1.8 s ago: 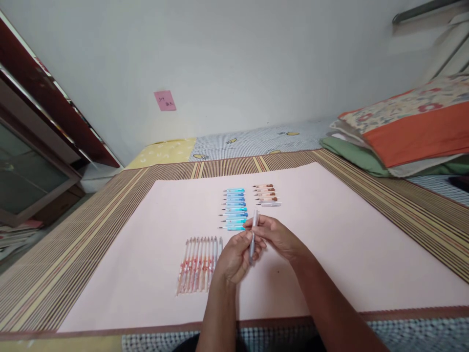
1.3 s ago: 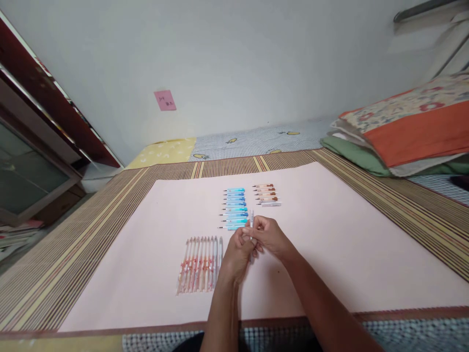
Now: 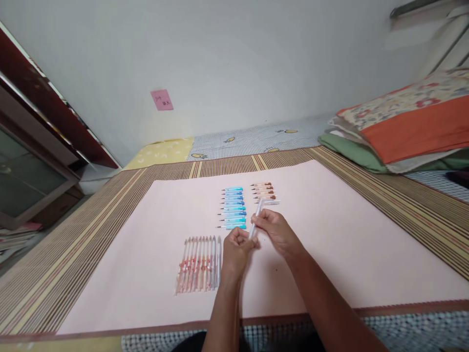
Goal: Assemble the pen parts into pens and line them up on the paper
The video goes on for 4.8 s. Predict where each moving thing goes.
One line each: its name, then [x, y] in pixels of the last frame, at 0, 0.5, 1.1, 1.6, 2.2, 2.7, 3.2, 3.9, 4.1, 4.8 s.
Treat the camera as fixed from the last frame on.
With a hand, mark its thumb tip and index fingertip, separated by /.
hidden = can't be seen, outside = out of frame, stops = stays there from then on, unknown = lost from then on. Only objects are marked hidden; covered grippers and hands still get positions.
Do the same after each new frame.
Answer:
white gel pen: [255, 225] [257, 223] [258, 223] [257, 223] [258, 226] [258, 224] [262, 223] [260, 226] [260, 227] [265, 230]
left hand: [261, 236]/[250, 240] [260, 232]/[254, 238] [260, 233]/[254, 239] [258, 232]/[253, 238] [257, 230]/[265, 240] [258, 230]/[260, 240] [260, 232]/[267, 237] [258, 231]/[266, 239] [258, 231]/[266, 239] [263, 233]/[270, 241]
right hand: [252, 216]/[260, 223] [259, 217]/[253, 216] [254, 217]/[255, 221] [254, 217]/[255, 222] [256, 219]/[258, 226] [254, 218]/[260, 225] [265, 204]/[262, 194] [260, 206]/[260, 195] [262, 205]/[261, 197] [266, 203]/[263, 198]

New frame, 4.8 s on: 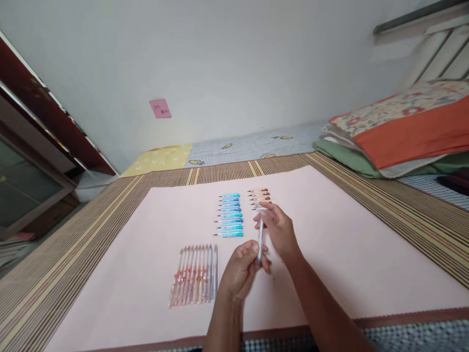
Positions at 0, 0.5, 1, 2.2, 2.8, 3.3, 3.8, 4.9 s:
white gel pen: [261, 239] [251, 229] [245, 228] [220, 275] [219, 276] [219, 278] [220, 277] [223, 271]
left hand: [259, 242]/[267, 250] [243, 236]/[241, 239] [230, 234]/[228, 229] [175, 242]/[173, 239] [177, 243]/[174, 239] [178, 243]/[175, 239] stops
right hand: [262, 211]/[259, 205] [266, 211]/[261, 210] [266, 216]/[258, 219] [219, 269]/[222, 249] [219, 279]/[215, 253] [218, 310]/[211, 269] [218, 308]/[215, 278] [226, 249]/[215, 248]

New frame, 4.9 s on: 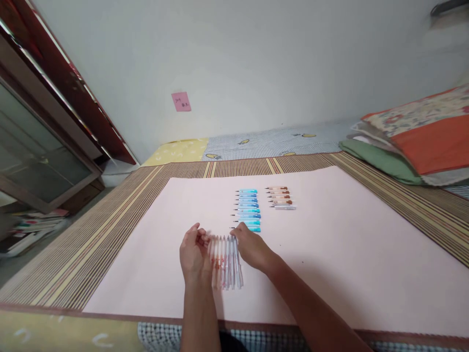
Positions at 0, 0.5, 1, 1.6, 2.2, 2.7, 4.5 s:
left hand: [200, 228]/[198, 225] [201, 227]/[199, 225] [202, 227]/[200, 225] [205, 228]/[202, 225] [206, 226]/[204, 223] [207, 226]/[204, 223] [210, 226]/[208, 223]
right hand: [242, 242]/[231, 240] [241, 243]/[232, 242] [244, 260]/[236, 252] [245, 261]/[240, 250] [286, 213]/[282, 207] [290, 219]/[283, 216] [283, 216]/[284, 216]

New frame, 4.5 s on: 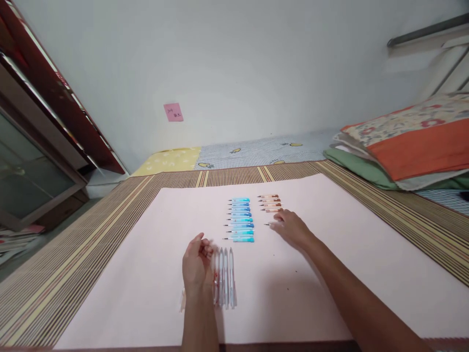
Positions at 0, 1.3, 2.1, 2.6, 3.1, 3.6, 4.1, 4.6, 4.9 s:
translucent pen grip section: [273, 226] [268, 238] [264, 233] [259, 227] [261, 226] [263, 226] [260, 232] [265, 237] [272, 236]
white pen refill: [273, 224] [280, 239] [285, 239] [291, 214] [288, 217] [291, 216] [277, 224] [277, 228] [274, 224]
left hand: [204, 238]/[202, 235] [267, 230]/[261, 232] [250, 227]/[247, 232] [255, 231]/[249, 232] [255, 230]/[251, 234] [259, 231]/[252, 229] [265, 234]/[257, 230] [270, 239]/[265, 236] [274, 240]/[273, 240]
right hand: [276, 224]/[278, 225] [270, 239]/[271, 238] [305, 245]/[302, 246] [307, 214]/[304, 214] [302, 209]/[299, 211] [306, 209]/[302, 211] [291, 214]/[285, 217] [284, 215]/[282, 222] [285, 216]/[281, 213]

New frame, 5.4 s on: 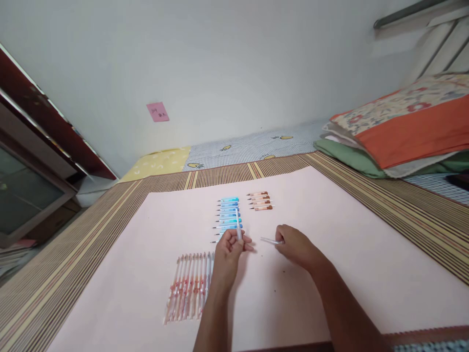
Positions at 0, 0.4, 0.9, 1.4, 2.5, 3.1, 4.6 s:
translucent pen grip section: [240, 237] [250, 239] [255, 241] [256, 242] [262, 251] [259, 245] [258, 246]
white pen refill: [238, 224] [253, 224] [261, 229] [262, 231] hidden hidden hidden
translucent pen barrel: [273, 242] [280, 215] [284, 211] [284, 213] [275, 221] [267, 220] [264, 222]
left hand: [246, 238]/[245, 235] [254, 240]/[256, 238] [259, 242]/[262, 241] [260, 243]/[264, 243] [263, 248]/[275, 252] [267, 246]/[261, 248] [266, 246]/[260, 247]
right hand: [282, 245]/[280, 244] [285, 214]/[283, 211] [289, 206]/[283, 200] [291, 207]/[283, 201] [273, 227]/[267, 222] [260, 227]/[267, 230] [250, 233]/[255, 237]

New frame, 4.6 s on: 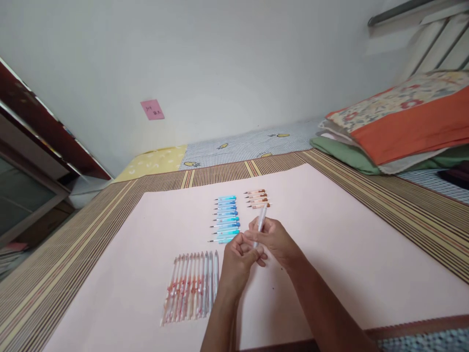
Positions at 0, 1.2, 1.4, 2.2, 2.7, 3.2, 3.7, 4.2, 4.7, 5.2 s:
translucent pen grip section: [256, 244] [261, 257] [260, 255] [258, 254] [257, 253] [259, 254] [256, 259] [259, 259] [261, 257] [258, 251]
translucent pen barrel: [261, 220] [262, 220] [260, 218] [258, 219] [257, 221] [262, 221] [262, 228] [263, 229] [267, 226] [263, 221]
left hand: [264, 244]/[257, 245] [262, 244]/[264, 251] [266, 245]/[257, 249] [264, 243]/[257, 248] [265, 245]/[256, 250] [266, 244]/[265, 243] [260, 242]/[267, 246] [260, 241]/[269, 247] [262, 241]/[271, 247] [266, 241]/[260, 243]
right hand: [247, 231]/[252, 235] [255, 225]/[259, 235] [252, 225]/[262, 233] [249, 226]/[263, 233] [248, 228]/[261, 234] [265, 210]/[262, 202] [266, 212]/[264, 207] [263, 211]/[262, 207] [270, 206]/[265, 207] [261, 214]/[259, 214]

